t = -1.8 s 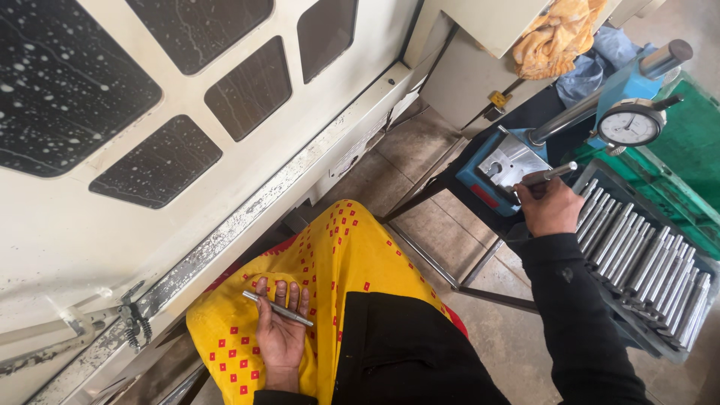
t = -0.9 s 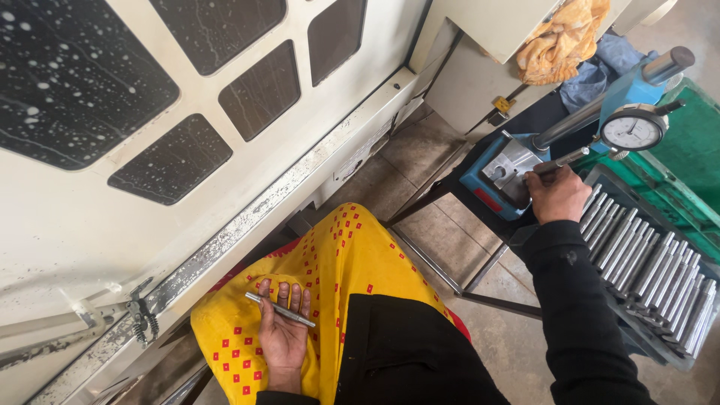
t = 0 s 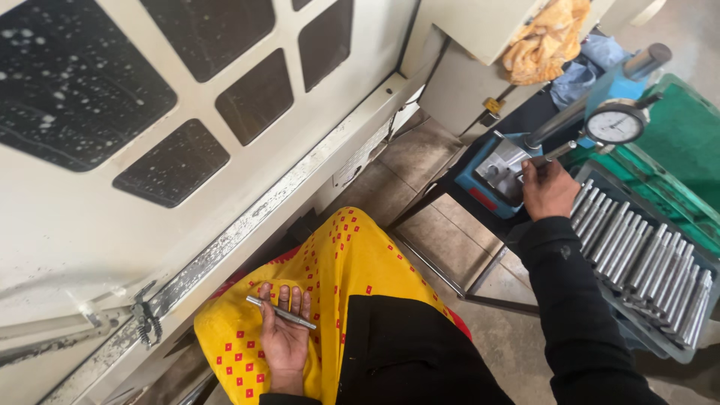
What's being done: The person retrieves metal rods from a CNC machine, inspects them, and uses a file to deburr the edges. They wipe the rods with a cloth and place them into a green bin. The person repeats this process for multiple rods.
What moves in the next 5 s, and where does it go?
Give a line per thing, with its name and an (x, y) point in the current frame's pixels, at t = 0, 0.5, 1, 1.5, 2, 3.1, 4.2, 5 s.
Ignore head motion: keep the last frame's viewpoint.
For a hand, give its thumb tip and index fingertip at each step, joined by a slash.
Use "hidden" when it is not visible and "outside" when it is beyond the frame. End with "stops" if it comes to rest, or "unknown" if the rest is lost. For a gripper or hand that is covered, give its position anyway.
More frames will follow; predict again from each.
steel rod: (281, 313) (283, 314) (282, 318) (280, 313) (210, 404) outside hidden hidden
steel rod: (548, 159) (515, 236) (417, 258) (286, 311) (214, 394) outside hidden hidden
orange cloth: (546, 42) (546, 42) (546, 42) (546, 42) (546, 42) (546, 42) (546, 42) (552, 23)
left hand: (261, 303)/(269, 286) (263, 303)/(270, 287) (256, 304)/(273, 286) (272, 310)/(274, 285) outside/(176, 388) outside (232, 329)/(241, 305) (240, 311)/(256, 288)
right hand: (524, 164)/(533, 164) (501, 236)/(488, 235) (411, 265)/(403, 273) (305, 335)/(298, 316) (366, 216)/(358, 218) (341, 217)/(341, 219) (364, 265)/(360, 276) (528, 38)/(553, 12)

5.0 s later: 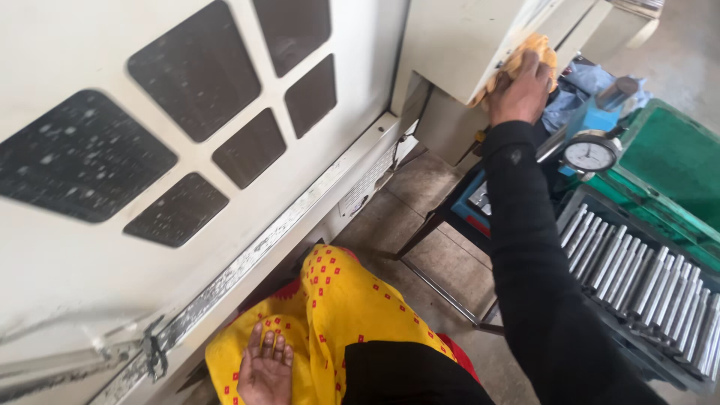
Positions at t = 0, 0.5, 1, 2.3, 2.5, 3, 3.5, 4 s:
orange cloth: (526, 63) (291, 357) (280, 391) (303, 399) (311, 361) (218, 295) (309, 195) (292, 396)
left hand: (242, 349)/(258, 326) (279, 350)/(287, 329) (264, 370)/(272, 343) outside/(252, 375) outside outside outside (310, 404)/outside
right hand: (507, 77)/(527, 53) (320, 401)/(297, 359) (290, 393)/(296, 396) outside/(294, 402) (334, 347)/(314, 333) (233, 335)/(206, 310) (331, 212)/(316, 188) outside

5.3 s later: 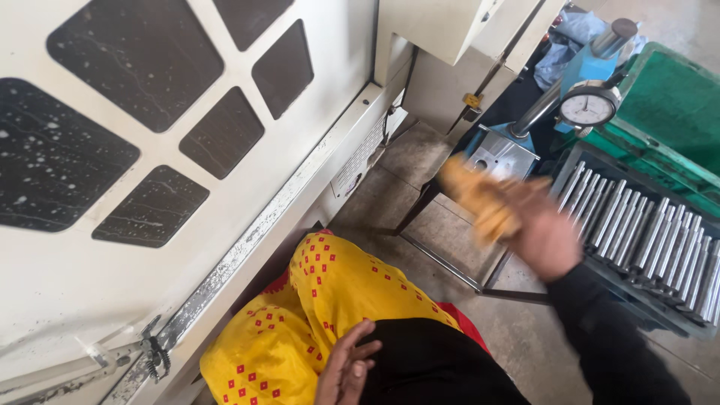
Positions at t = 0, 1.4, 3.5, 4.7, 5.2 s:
orange cloth: (484, 199) (329, 345) hidden hidden hidden
left hand: (359, 355)/(357, 324) (312, 338)/(303, 309) (314, 382)/(300, 361) (262, 358)/(269, 342) outside
right hand: (485, 225)/(485, 184) (384, 396)/(334, 326) (402, 144)/(403, 125) outside outside

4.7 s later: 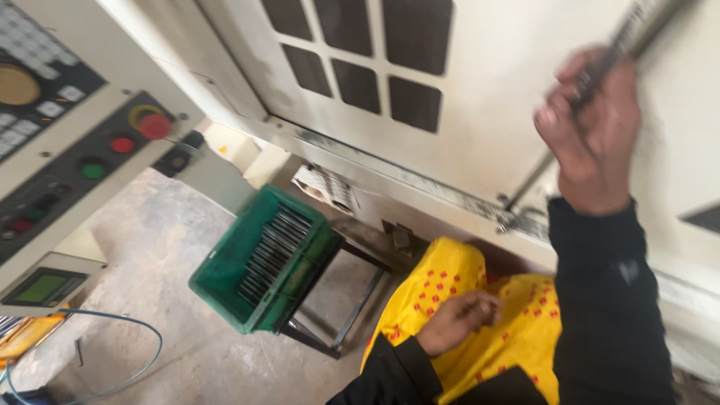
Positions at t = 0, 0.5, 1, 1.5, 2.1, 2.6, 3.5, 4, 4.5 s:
left hand: (487, 308)/(499, 310) (481, 156)/(490, 136) (609, 57)/(628, 46) (603, 87)/(611, 94) (619, 89)/(621, 72) (616, 97)/(622, 80) (597, 106)/(604, 70) (593, 106)/(594, 70) (595, 105)/(596, 64)
right hand: (541, 110)/(566, 80) (535, 123)/(570, 94) (573, 127)/(606, 99) (549, 128)/(569, 114) (553, 136)/(558, 116) (574, 152)/(559, 133) (550, 155)/(556, 165) (547, 154)/(551, 162) (538, 151)/(551, 151)

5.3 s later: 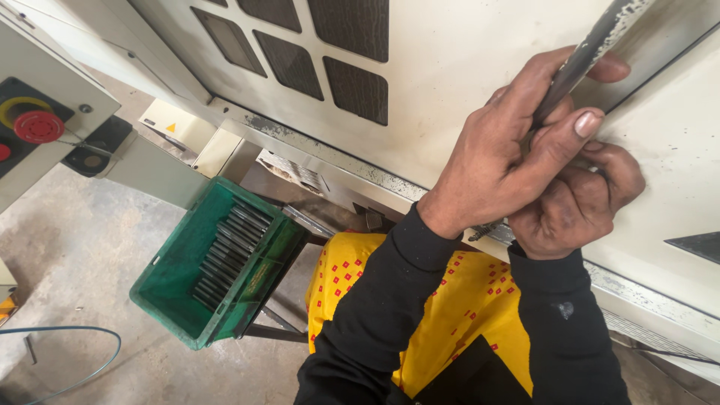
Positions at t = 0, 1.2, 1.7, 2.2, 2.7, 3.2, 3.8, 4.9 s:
left hand: (586, 122)/(583, 75) (588, 126)/(590, 69) (587, 128)/(592, 60) (590, 130)/(583, 70) (587, 133)/(582, 75) (591, 131)/(595, 63) (575, 127)/(576, 67) (571, 131)/(568, 75)
right hand: (520, 162)/(528, 156) (516, 161)/(530, 153) (513, 159)/(529, 151) (521, 160)/(532, 155) (520, 159)/(532, 153) (515, 159)/(529, 157) (507, 163)/(526, 169) (513, 173)/(520, 176)

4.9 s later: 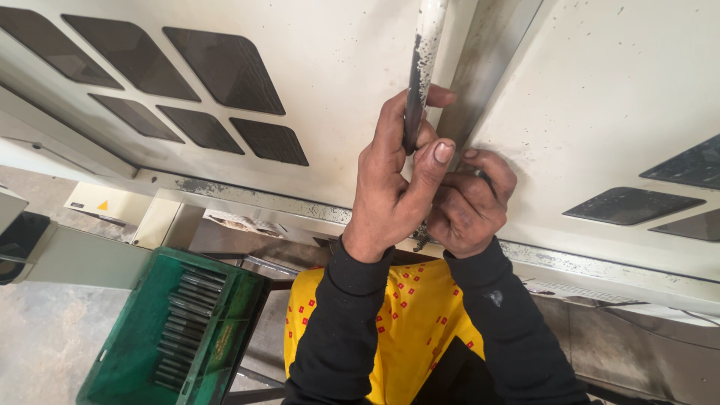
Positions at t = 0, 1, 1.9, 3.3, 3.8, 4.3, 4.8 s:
left hand: (448, 143)/(434, 98) (450, 142)/(434, 99) (450, 144)/(432, 99) (464, 119)/(434, 62) (466, 137)/(435, 70) (478, 139)/(462, 107) (470, 135)/(441, 65)
right hand: (428, 183)/(434, 185) (423, 178)/(434, 187) (426, 180)/(433, 184) (455, 169)/(447, 153) (477, 179)/(463, 171) (491, 172)/(477, 173) (483, 177)/(462, 173)

